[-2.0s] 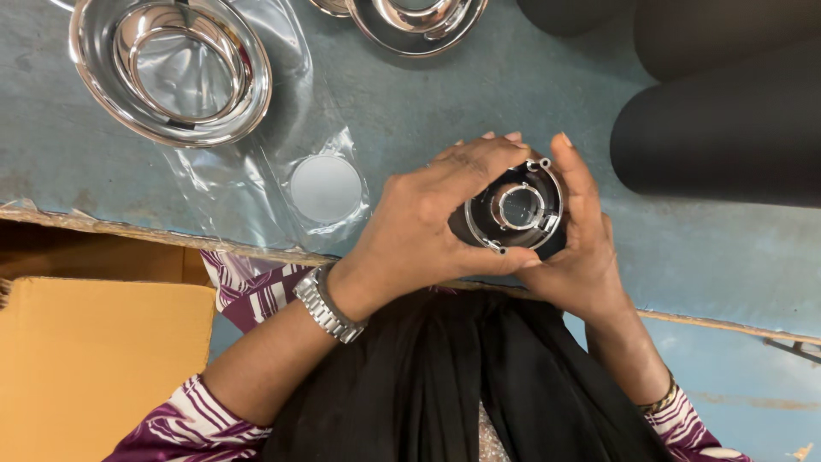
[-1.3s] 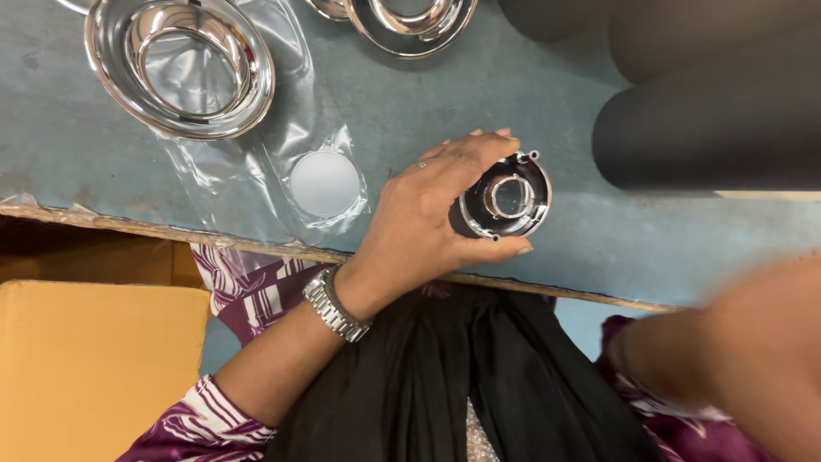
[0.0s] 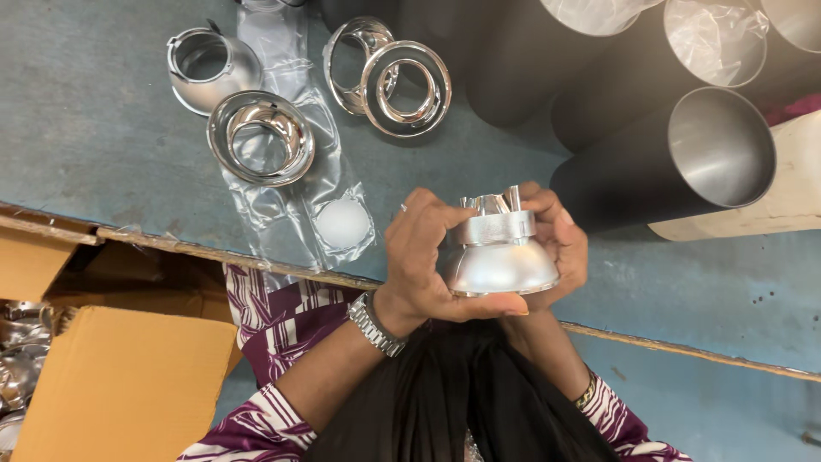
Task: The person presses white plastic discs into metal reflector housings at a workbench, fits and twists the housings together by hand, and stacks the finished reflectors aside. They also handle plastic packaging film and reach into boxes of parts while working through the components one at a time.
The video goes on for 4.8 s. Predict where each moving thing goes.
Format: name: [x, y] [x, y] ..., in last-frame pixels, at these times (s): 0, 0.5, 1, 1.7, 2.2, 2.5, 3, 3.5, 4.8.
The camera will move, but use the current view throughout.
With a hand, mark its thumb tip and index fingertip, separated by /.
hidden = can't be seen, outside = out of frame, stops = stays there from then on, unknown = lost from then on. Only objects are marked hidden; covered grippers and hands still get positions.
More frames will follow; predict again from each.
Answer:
assembled silver reflector: [500, 250] outside hidden hidden hidden hidden hidden hidden hidden
silver cone reflector housing: [260, 137] [260, 137] [260, 137] [426, 220] [498, 223] [470, 230] stops
left hand: [523, 310]/[465, 217] [67, 305]/outside [259, 216]/[230, 175] [372, 223]/[382, 224] [372, 247]/[362, 211] [356, 243]/[329, 164] [370, 257]/[330, 155] [374, 263]/[320, 145] [364, 267]/[336, 173]
right hand: [568, 215]/[520, 213] [488, 196]/[479, 180] [460, 216]/[453, 208] [416, 289]/[496, 183] [481, 268]/[530, 164] [497, 257]/[504, 149] [377, 213]/[373, 186] [377, 237]/[358, 191] [402, 427]/[383, 419]

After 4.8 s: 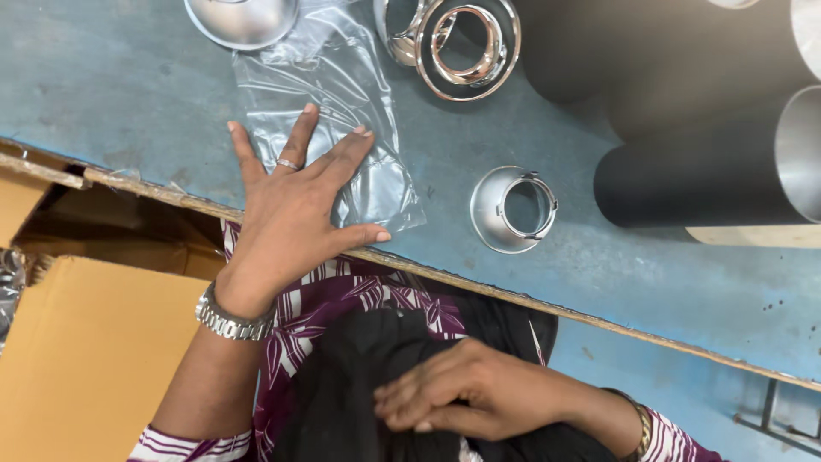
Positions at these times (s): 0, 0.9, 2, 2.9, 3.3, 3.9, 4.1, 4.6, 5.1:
silver cone reflector housing: [513, 209] [513, 209] [504, 221] [502, 224] [497, 222] stops
white plastic disc: hidden [566, 269] [515, 213] [508, 223] [505, 221] [506, 215] stops
left hand: [388, 239]/[367, 133] [445, 232]/[443, 181] [513, 274]/[528, 174] [512, 273]/[519, 180] [519, 270]/[502, 219] [252, 20]/outside [266, 26]/outside outside outside
right hand: [426, 412]/[408, 404] [587, 306]/[567, 287] [538, 210]/[544, 183] [517, 222]/[528, 183] [516, 221]/[527, 181] [557, 190]/[542, 177] [547, 195]/[540, 180] [538, 202]/[540, 183] [537, 202]/[537, 185]

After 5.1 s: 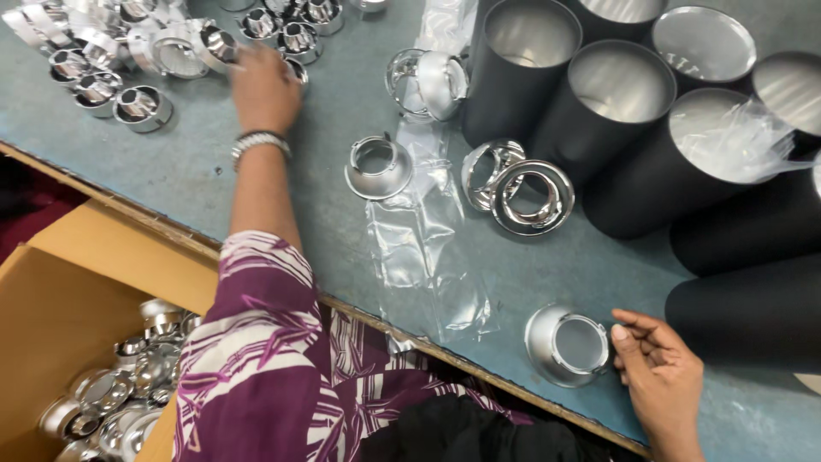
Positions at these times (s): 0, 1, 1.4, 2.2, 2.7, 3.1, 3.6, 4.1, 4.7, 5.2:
silver cone reflector housing: [567, 345] [547, 350] [551, 355] [565, 379] [580, 390] [603, 399] [604, 393] [589, 390] [589, 377] [596, 357]
chrome reflector insert with posts: [290, 74] [610, 366] [619, 369] [587, 367] [592, 371] [605, 376] [605, 372] [590, 343] [598, 336] [605, 315]
left hand: [303, 63]/[282, 44] [588, 431]/[581, 315] [564, 398]/[578, 306] [612, 423]/[606, 308] [613, 419]/[605, 326] [626, 416]/[610, 332] [623, 409]/[609, 325] [597, 459]/[575, 308] [646, 445]/[584, 334] [666, 424]/[608, 318]
right hand: [616, 332]/[616, 314] [565, 393]/[675, 347] [576, 392]/[687, 341] [540, 383]/[616, 336] [562, 396]/[711, 362] [578, 401]/[714, 356] [562, 403]/[676, 339] [674, 372]/[619, 318] [687, 358]/[619, 321] [651, 327]/[607, 288]

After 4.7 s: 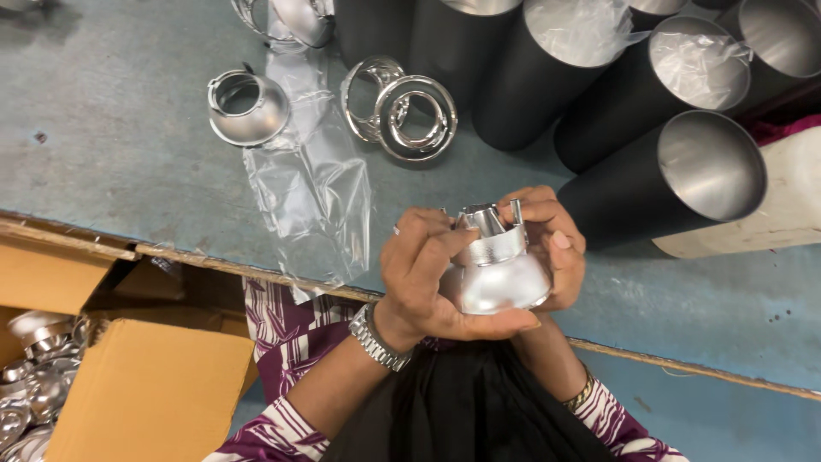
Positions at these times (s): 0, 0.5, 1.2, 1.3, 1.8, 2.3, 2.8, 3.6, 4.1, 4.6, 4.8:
silver cone reflector housing: [500, 282] [502, 267] [483, 273] [484, 273] [339, 253] hidden hidden hidden hidden hidden hidden
chrome reflector insert with posts: [488, 235] [493, 216] [474, 224] [475, 225] [315, 213] hidden hidden hidden hidden hidden hidden
silver cone reflector housing: [246, 108] [246, 108] [246, 108] [246, 108] [246, 108] [246, 108] [255, 104] [439, 246] stops
opened clear plastic film: [308, 205] [308, 205] [308, 205] [308, 205] [308, 205] [308, 205] [308, 205] [302, 170] [447, 289] [634, 204] outside
left hand: [533, 319]/[471, 233] [547, 297]/[485, 211] [506, 321]/[443, 209] [511, 319]/[447, 212] [352, 264]/[286, 231] [21, 308]/[1, 314] [271, 128]/[248, 116] [410, 241]/[374, 185] [407, 300]/[415, 289] [363, 274]/[365, 260] [346, 274]/[347, 268]
right hand: [562, 238]/[509, 219] [537, 221]/[498, 194] [557, 237]/[498, 204] [561, 238]/[503, 210] [481, 222]/[467, 194] [459, 218]/[454, 202] [448, 237]/[445, 223] [510, 241]/[524, 223] [430, 319]/[455, 282] [650, 210]/[639, 187] [618, 87]/outside

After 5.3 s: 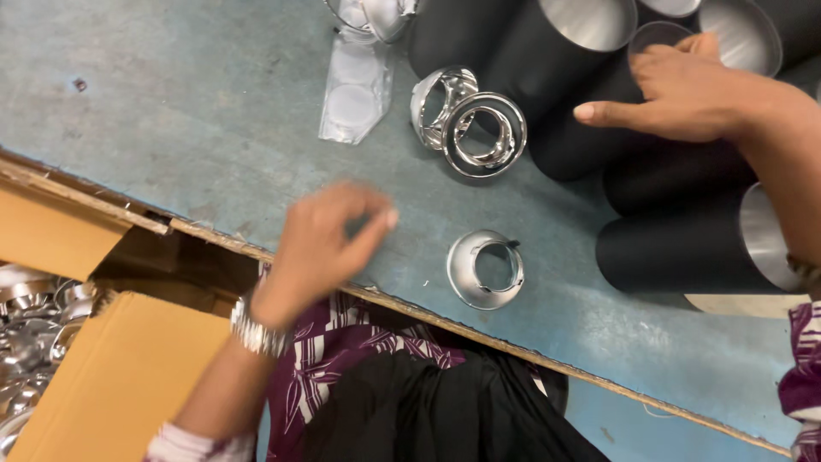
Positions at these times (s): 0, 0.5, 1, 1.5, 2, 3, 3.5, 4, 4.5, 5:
stack of plastic sleeves of white discs: [359, 77] [359, 112] [363, 180] [295, 153] [297, 142] [335, 136] stops
single clear sleeve of white discs: hidden hidden hidden hidden hidden [343, 151] [392, 210] [400, 220] [416, 244] [422, 246]
shiny chrome reflector housing: [484, 133] [484, 133] [484, 133] [486, 133] [519, 124] [502, 145] stops
shiny chrome reflector housing: [354, 10] [340, 38] [353, 104] [317, 34] [281, 9] [281, 9] [281, 9] [281, 9] hidden hidden
silver cone reflector housing: [389, 13] [383, 20] [376, 44] [376, 44] [371, 12] [366, 39] [366, 39] [366, 39] [366, 39] hidden
left hand: [385, 212]/[375, 204] [386, 188]/[366, 156] [375, 197]/[330, 148] [254, 218]/[228, 184] [284, 216]/[224, 187] [398, 230]/[381, 169] [356, 243]/[364, 219] [382, 251]/[362, 219] [450, 267]/[412, 228] [415, 262]/[404, 245]
right hand: [595, 119]/[665, 104] [634, 149]/[661, 97] [373, 194]/[359, 165] [357, 106]/[354, 86] [379, 82]/[361, 20] [384, 188]/[378, 124] [429, 239]/[422, 188] [423, 210]/[416, 165] [417, 218]/[400, 186] [426, 224]/[416, 169]

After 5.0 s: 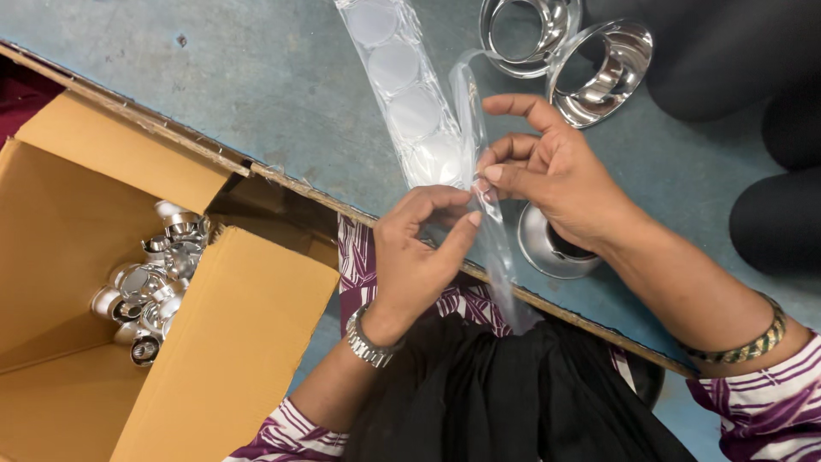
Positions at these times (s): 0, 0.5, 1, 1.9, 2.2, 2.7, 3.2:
single clear sleeve of white discs: [485, 199] [479, 198] [466, 204] [477, 205] [478, 204] [477, 205] [463, 196]
left hand: [475, 217]/[464, 198] [466, 206]/[460, 194] [448, 201]/[453, 197] [468, 205]/[471, 204] [468, 204]/[471, 207] [467, 200]/[470, 202] [411, 183]/[415, 191]
right hand: [490, 174]/[485, 110] [484, 189]/[477, 114] [467, 205]/[463, 120] [476, 204]/[476, 113] [480, 201]/[476, 120] [483, 200]/[476, 123] [505, 163]/[511, 141]

